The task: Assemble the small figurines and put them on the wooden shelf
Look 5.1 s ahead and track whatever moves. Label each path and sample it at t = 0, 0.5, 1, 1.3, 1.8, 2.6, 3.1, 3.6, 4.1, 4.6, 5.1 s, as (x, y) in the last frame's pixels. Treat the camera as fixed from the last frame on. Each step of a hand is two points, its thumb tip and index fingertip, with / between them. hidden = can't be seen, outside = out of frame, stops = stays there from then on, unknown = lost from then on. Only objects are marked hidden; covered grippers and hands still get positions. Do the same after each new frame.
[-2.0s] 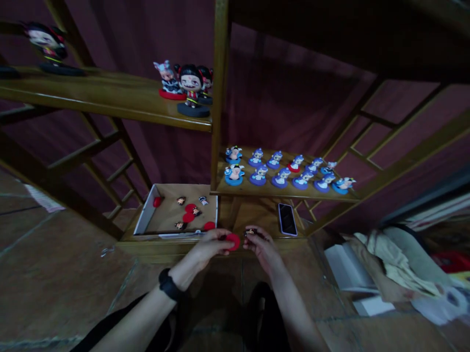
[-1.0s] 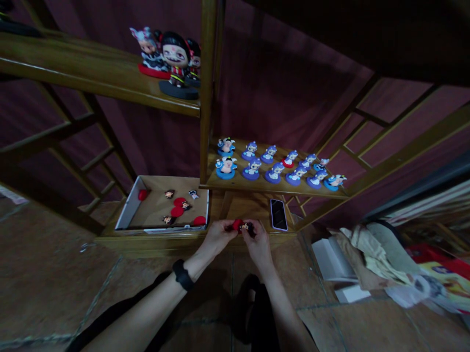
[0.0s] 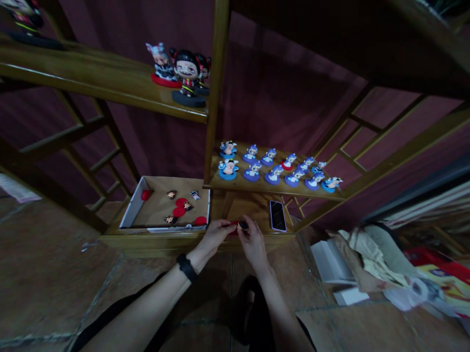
round red base: (236, 228) (236, 231) (236, 237) (236, 239) (236, 237) (239, 238) stops
left hand: (239, 226)/(238, 228) (238, 226)/(237, 224) (242, 232)/(239, 228) (239, 233)/(237, 228) (239, 232)/(237, 226) (240, 235)/(239, 229) (241, 234)/(240, 225) (242, 235)/(240, 229) (240, 232)/(237, 227) (245, 237)/(241, 231) (243, 237)/(239, 232)
right hand: (241, 230)/(242, 216) (241, 228)/(242, 224) (241, 234)/(240, 230) (240, 235)/(238, 231) (242, 233)/(242, 228) (243, 235)/(245, 230) (247, 234)/(250, 227) (247, 235)/(249, 230) (245, 232)/(245, 230) (243, 234)/(242, 234) (242, 235)/(242, 235)

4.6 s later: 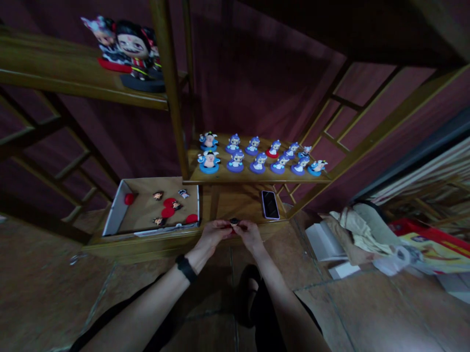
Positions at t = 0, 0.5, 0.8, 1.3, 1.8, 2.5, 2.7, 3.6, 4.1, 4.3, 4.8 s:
small black-haired figurine: (234, 222) (233, 223) (233, 222) (236, 227) (224, 263) (227, 269) (228, 267) (231, 271) (228, 274) (229, 275) (232, 270)
round red base: (233, 230) (232, 232) (231, 232) (234, 238) (223, 279) (226, 284) (227, 282) (229, 287) (226, 290) (226, 291) (228, 285)
left hand: (236, 229)/(232, 224) (235, 229)/(230, 226) (235, 229)/(233, 226) (238, 233)/(234, 231) (223, 273)/(221, 262) (228, 277)/(226, 269) (230, 277)/(228, 269) (233, 279)/(228, 270) stops
right hand: (234, 226)/(234, 227) (233, 228)/(233, 228) (234, 227)/(233, 227) (238, 234)/(237, 232) (226, 277)/(228, 271) (229, 282)/(232, 275) (231, 280)/(234, 274) (231, 287)/(235, 277) (231, 292)/(235, 280) (230, 289)/(235, 277) (232, 287)/(237, 275)

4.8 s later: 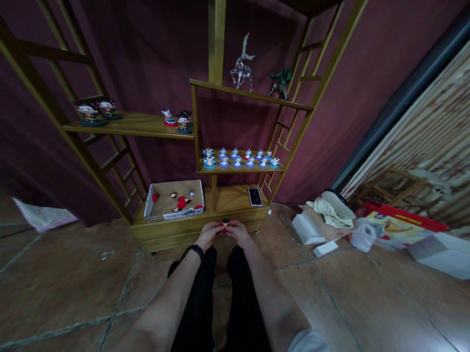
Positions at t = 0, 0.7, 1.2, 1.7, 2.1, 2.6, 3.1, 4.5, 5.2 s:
left hand: (226, 227)/(224, 226) (225, 225)/(224, 223) (225, 227)/(223, 223) (229, 229)/(228, 222) (224, 231)/(227, 222) (218, 234)/(226, 222) stops

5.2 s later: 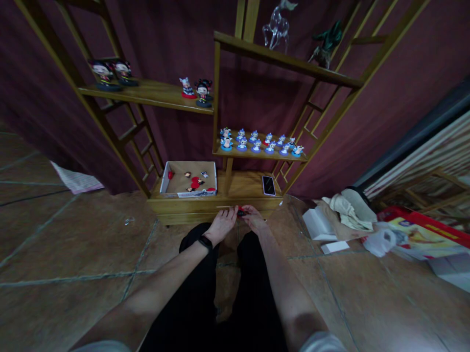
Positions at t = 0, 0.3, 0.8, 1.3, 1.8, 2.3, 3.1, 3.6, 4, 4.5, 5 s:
round red base: (240, 208) (240, 208) (240, 209) (240, 209) (240, 209) (237, 210) (234, 216) stops
left hand: (229, 219)/(239, 208) (230, 219)/(239, 208) (230, 219)/(240, 208) (230, 219)/(239, 208) (230, 219)/(239, 208) (230, 218)/(235, 205) (238, 213)/(237, 211) stops

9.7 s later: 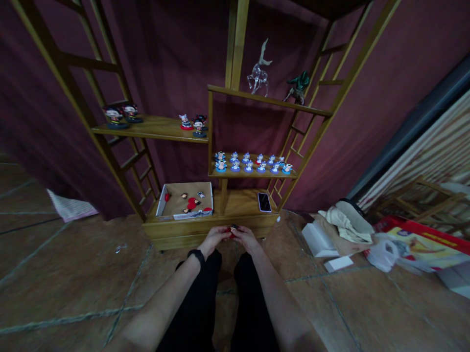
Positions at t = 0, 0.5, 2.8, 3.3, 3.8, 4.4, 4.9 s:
small black-haired figurine: (234, 228) (231, 228) (150, 115) hidden hidden (150, 116) (150, 116)
round red base: (231, 236) (226, 232) (153, 127) hidden hidden (153, 124) (153, 124)
left hand: (233, 235)/(233, 231) (234, 239)/(234, 233) (162, 127)/(149, 121) unknown
right hand: (233, 231)/(233, 229) (232, 233)/(235, 233) (236, 231)/(234, 229) (230, 233)/(229, 233) (231, 234)/(230, 234) (234, 240)/(232, 239) (216, 227)/(213, 226)

